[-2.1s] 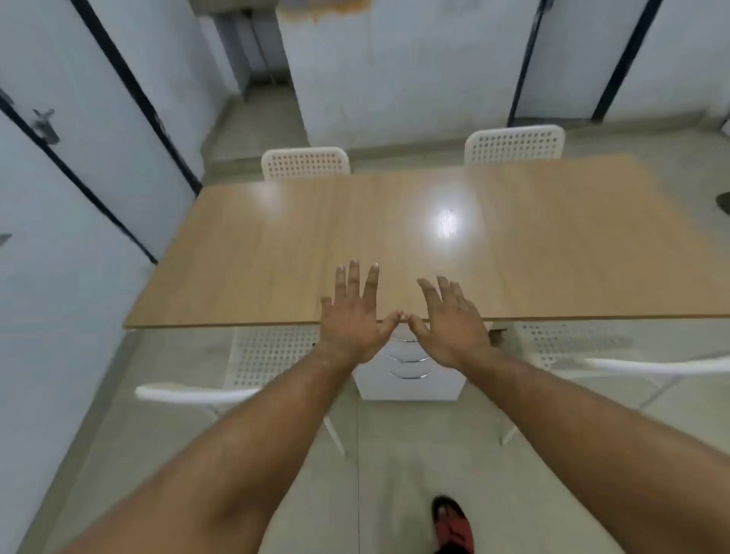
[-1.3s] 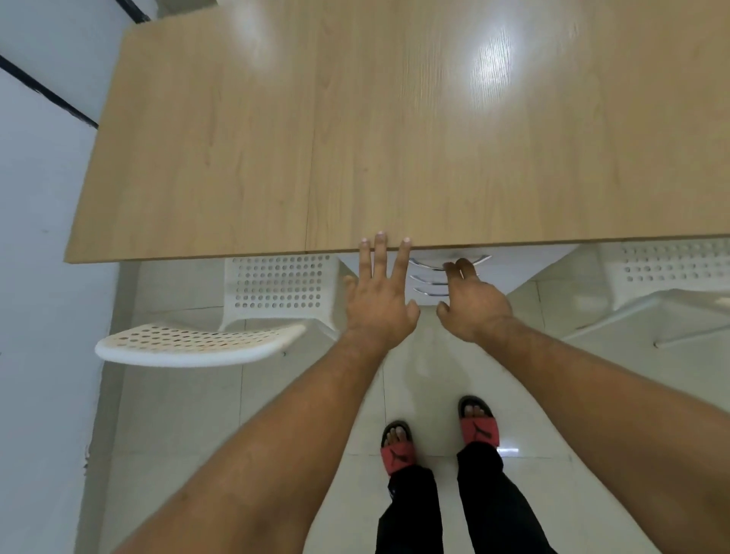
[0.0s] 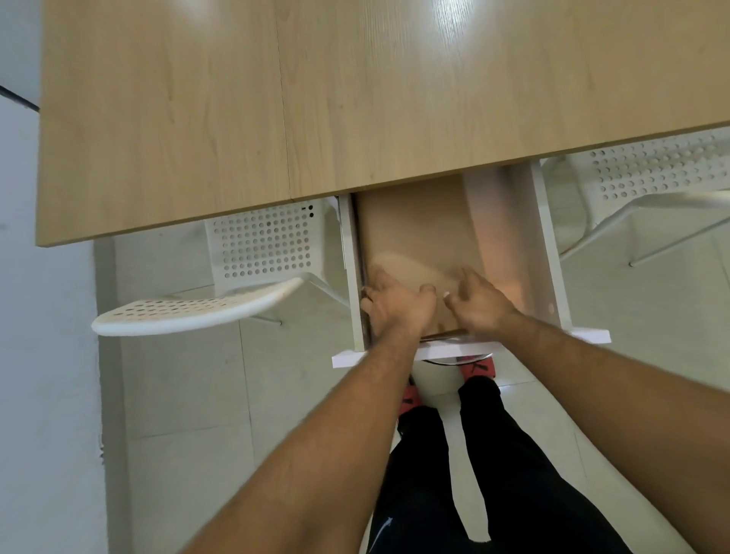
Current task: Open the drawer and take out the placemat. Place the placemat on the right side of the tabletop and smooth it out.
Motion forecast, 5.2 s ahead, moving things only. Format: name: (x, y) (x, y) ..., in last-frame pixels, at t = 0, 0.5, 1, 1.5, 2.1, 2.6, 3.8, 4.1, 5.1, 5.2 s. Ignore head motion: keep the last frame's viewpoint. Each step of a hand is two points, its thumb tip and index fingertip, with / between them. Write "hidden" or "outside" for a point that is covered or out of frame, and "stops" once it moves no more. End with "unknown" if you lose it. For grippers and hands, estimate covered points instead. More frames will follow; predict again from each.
stack of tan placemats: (417, 251) (441, 261) (438, 290) (467, 204) (533, 89) (501, 63) (450, 36) (456, 13) (430, 42) (430, 42)
left hand: (423, 287)/(373, 267) (415, 263)/(388, 273) (396, 300)/(391, 294) (403, 208)/(371, 185) (422, 151)/(427, 112) (374, 71)/(387, 59) (452, 164)/(442, 146) (447, 107)/(447, 121) (366, 97)/(357, 90) (364, 103)/(355, 99)
right hand: (445, 293)/(461, 266) (453, 299)/(475, 282) (466, 282)/(462, 292) (508, 192)/(504, 182) (562, 79)/(548, 86) (516, 75)/(502, 84) (497, 146)/(509, 145) (485, 107)/(464, 138) (516, 101)/(509, 102) (521, 107)/(524, 88)

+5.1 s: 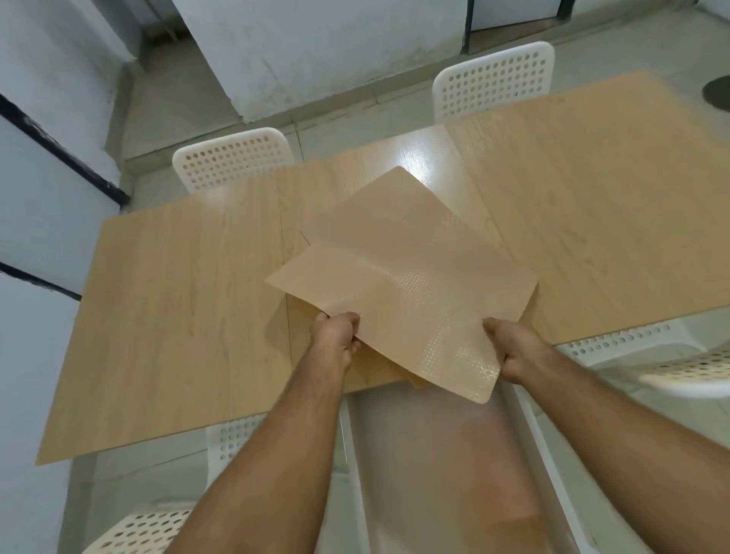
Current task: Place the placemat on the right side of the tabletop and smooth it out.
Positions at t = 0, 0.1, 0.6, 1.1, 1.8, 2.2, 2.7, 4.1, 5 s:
tan placemat: (411, 303) (408, 299) (413, 266) (496, 303) outside outside (695, 214) (696, 224) (696, 222)
left hand: (357, 319)/(348, 311) (355, 322)/(347, 317) (286, 280)/(283, 282) (338, 260)/(336, 257) (592, 269)/(596, 277) (592, 223)/(595, 227) (569, 227)/(555, 234) (650, 268)/(592, 253) outside/(704, 175)
right hand: (476, 322)/(471, 321) (480, 325)/(480, 308) (507, 280)/(498, 274) (632, 318)/(614, 310) outside outside outside outside outside

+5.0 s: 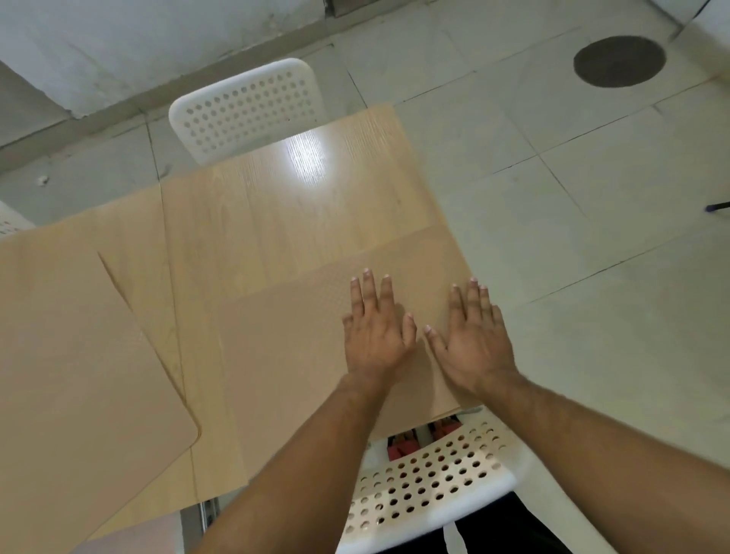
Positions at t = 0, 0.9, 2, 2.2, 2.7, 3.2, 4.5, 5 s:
left hand: (407, 312)/(382, 275) (417, 287)/(402, 256) (350, 383)/(324, 349) (295, 393)/(266, 354) (272, 367)/(257, 333) (303, 409)/(274, 372) (311, 322)/(283, 288) (262, 377)/(236, 348)
right hand: (431, 322)/(462, 282) (445, 352)/(453, 315) (361, 358)/(363, 320) (359, 359)/(361, 318) (286, 344)/(296, 304) (292, 342)/(297, 304) (400, 275)/(436, 237) (271, 372)/(278, 327)

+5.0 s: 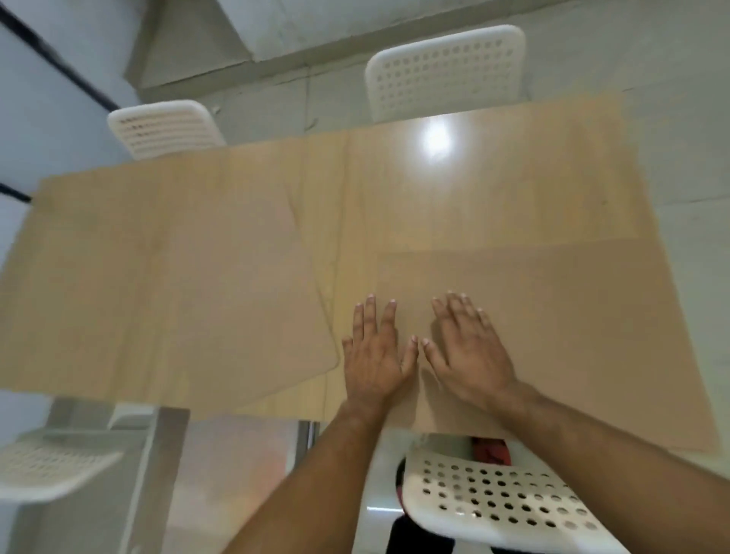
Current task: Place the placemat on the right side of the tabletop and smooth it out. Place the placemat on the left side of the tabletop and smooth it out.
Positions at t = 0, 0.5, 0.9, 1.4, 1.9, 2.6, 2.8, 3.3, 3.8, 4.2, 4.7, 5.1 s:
stack of tan placemats: (245, 297) (245, 297) (257, 290) (270, 285) (278, 283) (278, 248) stops
tan placemat: hidden hidden hidden hidden hidden (211, 311) (219, 303) (209, 297) (161, 337) (149, 449) outside outside
left hand: (413, 337)/(389, 301) (259, 409)/(230, 367) (204, 416)/(212, 382) (194, 421)/(198, 387) (190, 414)/(189, 412) (169, 409)/(166, 387) (142, 375)/(157, 374) (187, 349)/(193, 342) (59, 357)/(73, 356) outside outside outside
right hand: (425, 336)/(438, 295) (289, 407)/(294, 382) (229, 431)/(240, 431) (217, 426)/(213, 441) (216, 411)/(217, 421) (238, 364)/(239, 356) (244, 361)/(252, 349) (258, 339)/(260, 325) (248, 360)/(233, 342) (249, 427)/(228, 417) outside outside

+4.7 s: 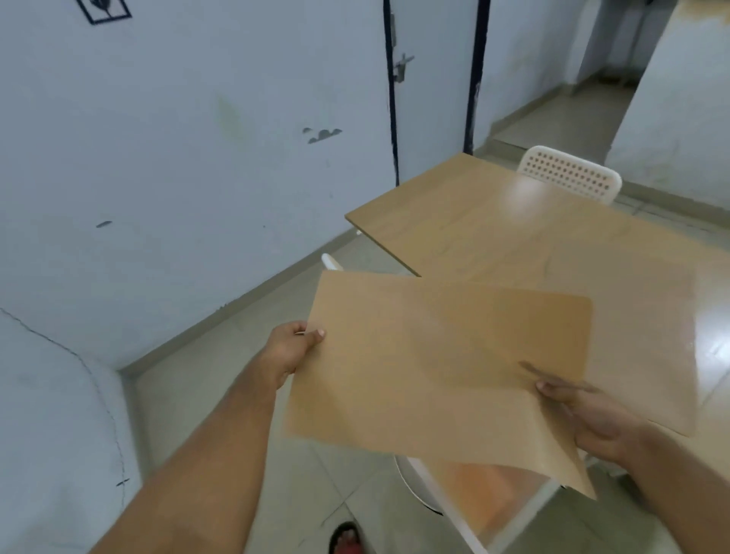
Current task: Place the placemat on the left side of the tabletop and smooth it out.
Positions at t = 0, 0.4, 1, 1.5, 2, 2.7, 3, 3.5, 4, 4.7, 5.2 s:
tan placemat: (445, 371) (324, 303) (350, 232) (396, 215) (409, 210) stops
left hand: (323, 333)/(322, 333) (241, 283)/(241, 283) (290, 210)/(289, 208) (355, 185)/(359, 180) (381, 185)/(388, 180) (382, 202)/(386, 196) (382, 209)/(383, 198) (379, 209)/(381, 198) (393, 207)/(396, 194) (437, 230)/(448, 221) (407, 243)/(421, 235)
right hand: (535, 387)/(518, 372) (404, 305)/(402, 301) (415, 242)/(422, 240) (446, 236)/(462, 240) (461, 234)/(479, 232) (436, 243)/(456, 245) (427, 239)/(453, 246) (425, 238)/(451, 246) (427, 223)/(454, 231) (437, 235)/(458, 237) (424, 243)/(447, 243)

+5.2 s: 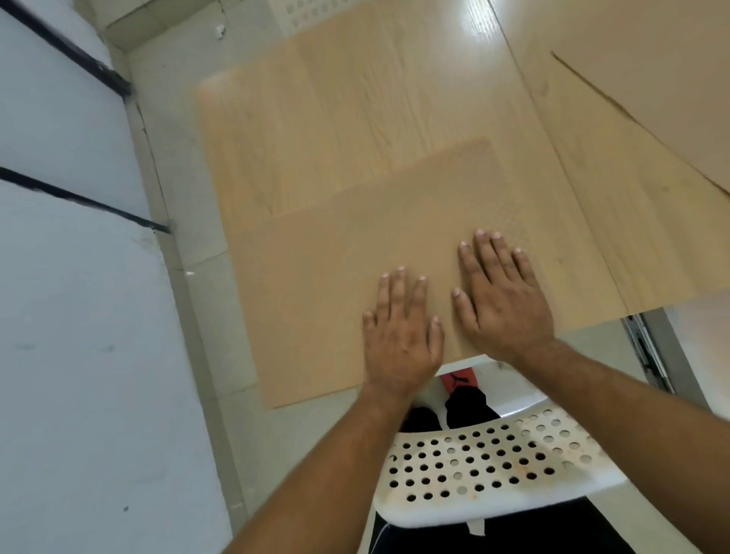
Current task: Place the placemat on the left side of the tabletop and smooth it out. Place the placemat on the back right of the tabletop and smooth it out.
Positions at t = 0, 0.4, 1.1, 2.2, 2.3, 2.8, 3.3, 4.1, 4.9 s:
stack of tan placemats: (662, 74) (662, 74) (662, 74) (662, 74) (662, 74) (662, 74) (662, 74) (662, 74) outside
left hand: (432, 319)/(416, 278) (332, 318)/(298, 285) (304, 292)/(282, 262) (334, 263)/(310, 230) (337, 263)/(309, 229) (339, 259)/(311, 225) (450, 289)/(431, 241) outside outside
right hand: (460, 288)/(471, 243) (458, 288)/(470, 244) (317, 264)/(321, 222) (361, 235)/(375, 191) (389, 222)/(409, 178) (442, 199)/(479, 157) (549, 278)/(588, 240) outside outside

